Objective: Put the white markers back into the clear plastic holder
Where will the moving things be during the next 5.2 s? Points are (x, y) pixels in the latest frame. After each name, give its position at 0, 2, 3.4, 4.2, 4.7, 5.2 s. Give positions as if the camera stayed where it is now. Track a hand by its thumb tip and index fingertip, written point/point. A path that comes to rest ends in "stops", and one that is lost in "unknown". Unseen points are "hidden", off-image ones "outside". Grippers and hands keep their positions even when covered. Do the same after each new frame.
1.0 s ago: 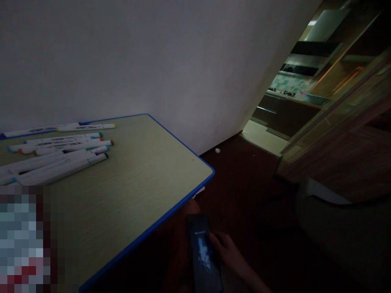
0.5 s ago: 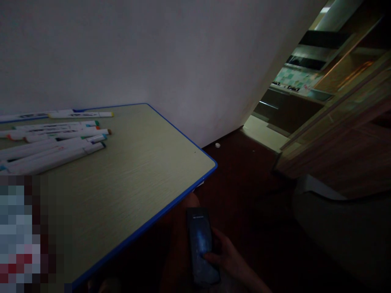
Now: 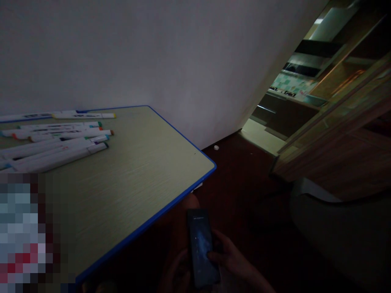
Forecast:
left hand: (190, 267)/(191, 251) (187, 272)/(186, 252) (188, 273)/(186, 253) (187, 218)/(187, 209) (197, 191)/(198, 189) (189, 200)/(190, 198)
right hand: (208, 254)/(205, 229) (209, 238)/(202, 229) stops

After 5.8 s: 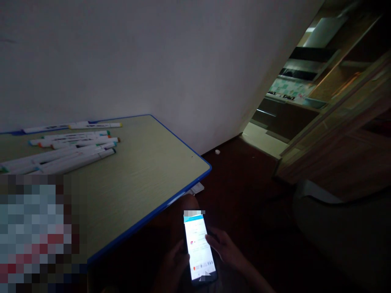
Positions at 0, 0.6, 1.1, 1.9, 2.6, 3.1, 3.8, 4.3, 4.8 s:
left hand: (190, 253)/(190, 239) (189, 195)/(190, 193) (183, 244)/(183, 235) (191, 256)/(190, 242) stops
right hand: (207, 236)/(199, 231) (208, 233)/(202, 230) (209, 235)/(203, 229) (207, 242)/(204, 230) (210, 242)/(205, 232) (211, 240)/(206, 231) (209, 238)/(206, 232) (209, 244)/(205, 229) (210, 250)/(206, 230)

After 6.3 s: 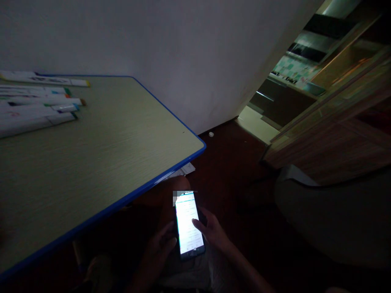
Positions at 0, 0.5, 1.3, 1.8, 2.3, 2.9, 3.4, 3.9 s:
right hand: (193, 220)/(191, 207) (192, 221)/(192, 207) (196, 219)/(193, 211) (193, 240)/(194, 209) (196, 229)/(194, 212) (189, 246)/(192, 203) (193, 242)/(191, 206) (193, 231)/(191, 209)

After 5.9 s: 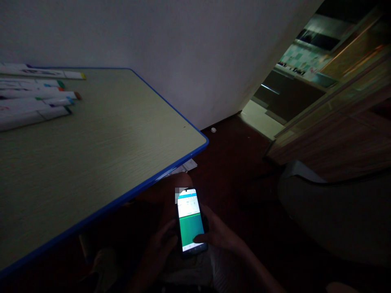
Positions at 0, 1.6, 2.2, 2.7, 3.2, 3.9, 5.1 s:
right hand: (196, 243)/(194, 203) (200, 213)/(193, 209) (194, 223)/(193, 207) (197, 216)/(194, 211) (199, 215)/(194, 210) (197, 215)/(196, 211) (193, 220)/(195, 208)

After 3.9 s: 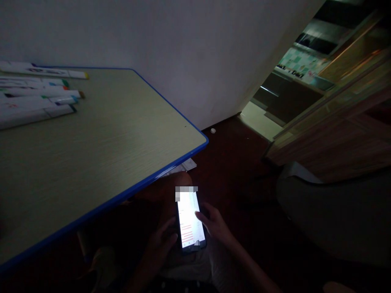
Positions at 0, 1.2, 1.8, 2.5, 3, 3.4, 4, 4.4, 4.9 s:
right hand: (197, 213)/(195, 209) (192, 217)/(195, 206) (195, 221)/(194, 210) (196, 214)/(194, 210) (198, 216)/(196, 215) (198, 210)/(198, 215) (199, 210)/(199, 217) (199, 218)/(197, 215) (189, 227)/(195, 211)

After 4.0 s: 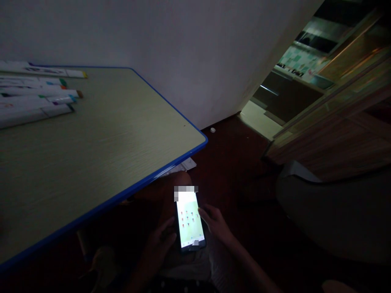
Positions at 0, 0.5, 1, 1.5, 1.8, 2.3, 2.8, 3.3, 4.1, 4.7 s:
right hand: (199, 209)/(199, 217) (198, 218)/(196, 214) (188, 227)/(195, 210) (189, 226)/(194, 210) (193, 220)/(195, 208) (198, 216)/(195, 213) (196, 220)/(194, 211) (193, 223)/(194, 209) (193, 224)/(195, 208) (196, 230)/(194, 210)

